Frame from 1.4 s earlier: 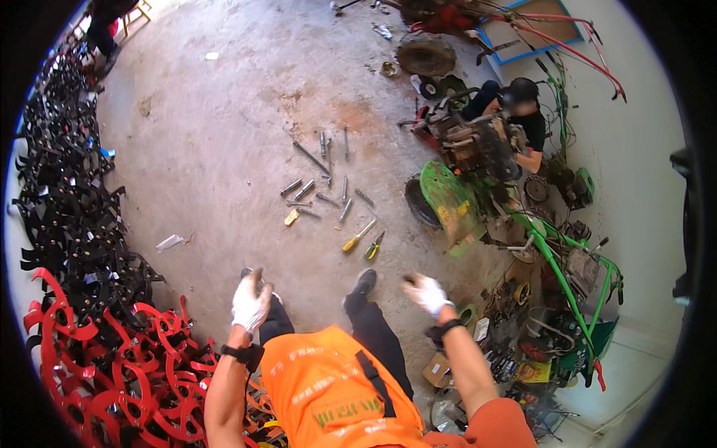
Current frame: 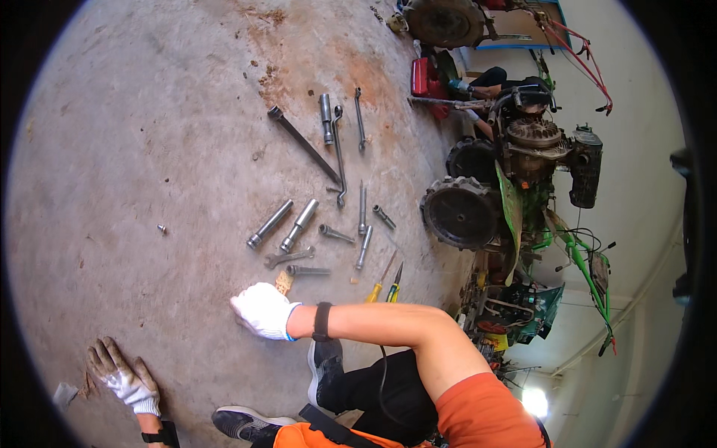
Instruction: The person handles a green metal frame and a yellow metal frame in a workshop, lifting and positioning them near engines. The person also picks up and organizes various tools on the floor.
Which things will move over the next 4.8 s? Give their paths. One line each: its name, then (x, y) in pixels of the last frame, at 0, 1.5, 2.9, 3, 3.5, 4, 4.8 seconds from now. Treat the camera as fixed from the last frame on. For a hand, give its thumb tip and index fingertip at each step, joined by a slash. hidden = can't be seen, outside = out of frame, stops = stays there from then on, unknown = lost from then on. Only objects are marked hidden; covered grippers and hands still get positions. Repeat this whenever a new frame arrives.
right hand: (240, 320)/(246, 311) (233, 321)/(248, 309) (290, 383)/(288, 355) (290, 383)/(287, 356) (289, 381)/(300, 357) (285, 382)/(295, 358) (285, 381)/(285, 354)

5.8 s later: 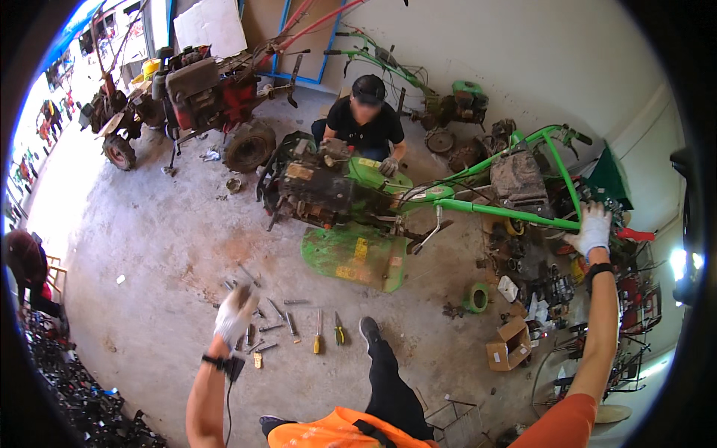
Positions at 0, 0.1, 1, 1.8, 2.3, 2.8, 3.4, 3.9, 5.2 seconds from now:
green walk-behind tiller: (409, 199) (418, 198) (444, 188) (419, 207) (420, 212) (433, 198) (455, 188) (466, 183) (507, 171)
left hand: (255, 299)/(247, 286) (294, 250)/(279, 232) (340, 217)/(327, 188) (248, 235)/(267, 237) (278, 232)/(303, 236) (329, 238)/(319, 244) (502, 131)/(495, 143) (504, 126)/(495, 142) (478, 134)/(486, 157)
right hand: (568, 238)/(585, 202) (573, 245)/(585, 209) (585, 246)/(583, 250) (601, 294)/(598, 294) (595, 302)/(592, 309) (592, 274)/(581, 286) (594, 266)/(579, 279) (591, 268)/(578, 283) (569, 300)/(560, 301)

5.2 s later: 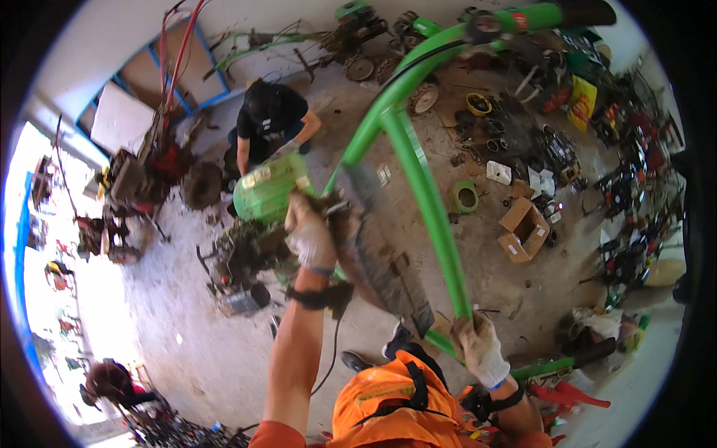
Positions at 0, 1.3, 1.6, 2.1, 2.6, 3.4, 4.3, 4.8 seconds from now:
green walk-behind tiller: (336, 218) (303, 234) (305, 236) (303, 234) (305, 240) (300, 237) (306, 241) (307, 241)
left hand: (289, 193)/(313, 205) (310, 230)/(332, 247) stops
right hand: (461, 327)/(457, 321) (478, 355)/(475, 370) (482, 361)/(475, 375) (478, 355)/(472, 370) (477, 365)/(482, 365) (478, 355)/(474, 370) (483, 364)/(477, 369) (485, 365)/(479, 367)

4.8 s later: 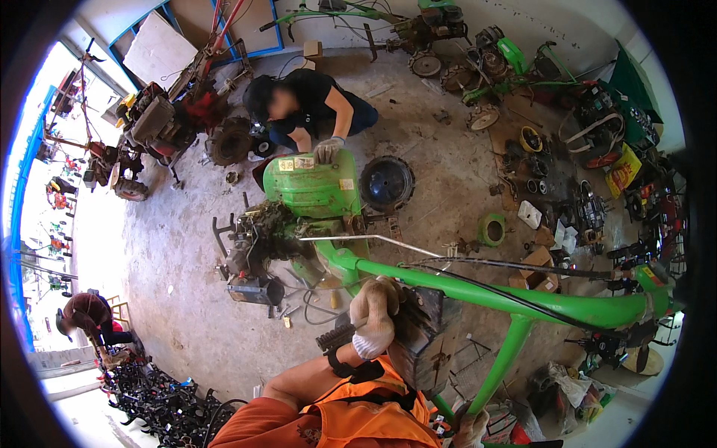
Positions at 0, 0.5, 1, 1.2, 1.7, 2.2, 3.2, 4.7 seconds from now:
green walk-behind tiller: (348, 262) (348, 263) (348, 262) (348, 262) (347, 262) (349, 261) (394, 255) (409, 265)
left hand: (374, 282)/(390, 302) (373, 285)/(390, 302) (375, 283)/(392, 301) (375, 282)/(392, 300) (376, 286)/(396, 295) (377, 283)/(392, 301) (340, 268)/(357, 265) (354, 263)/(375, 265)
right hand: (470, 413)/(463, 410) (466, 410)/(463, 407) (471, 408)/(464, 408) (470, 408)/(465, 407) (473, 407)/(465, 411) (471, 409)/(467, 405) (439, 408)/(439, 401) (450, 402)/(447, 396)

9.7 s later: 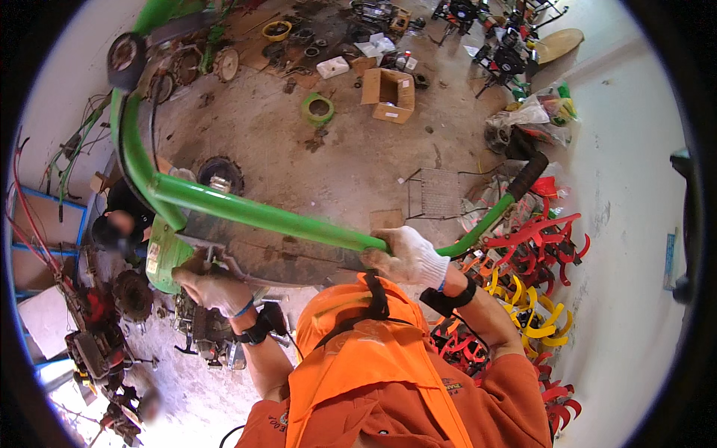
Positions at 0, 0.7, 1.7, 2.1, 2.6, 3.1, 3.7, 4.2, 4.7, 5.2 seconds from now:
green walk-behind tiller: (183, 232) (181, 231) (178, 229) (182, 224) (232, 247) (244, 278) (280, 283) (267, 269) stops
left hand: (170, 272)/(186, 253) (169, 270)/(190, 254) (196, 254)/(183, 251) (236, 298)/(225, 268) (135, 97)/(105, 47) unknown
right hand: (364, 256)/(369, 253) (360, 258)/(370, 255) (358, 256)/(369, 253) (356, 254)/(367, 250) (351, 250)/(360, 245) (357, 249)/(363, 244) (352, 245)/(362, 241) (347, 241)/(356, 235) stops

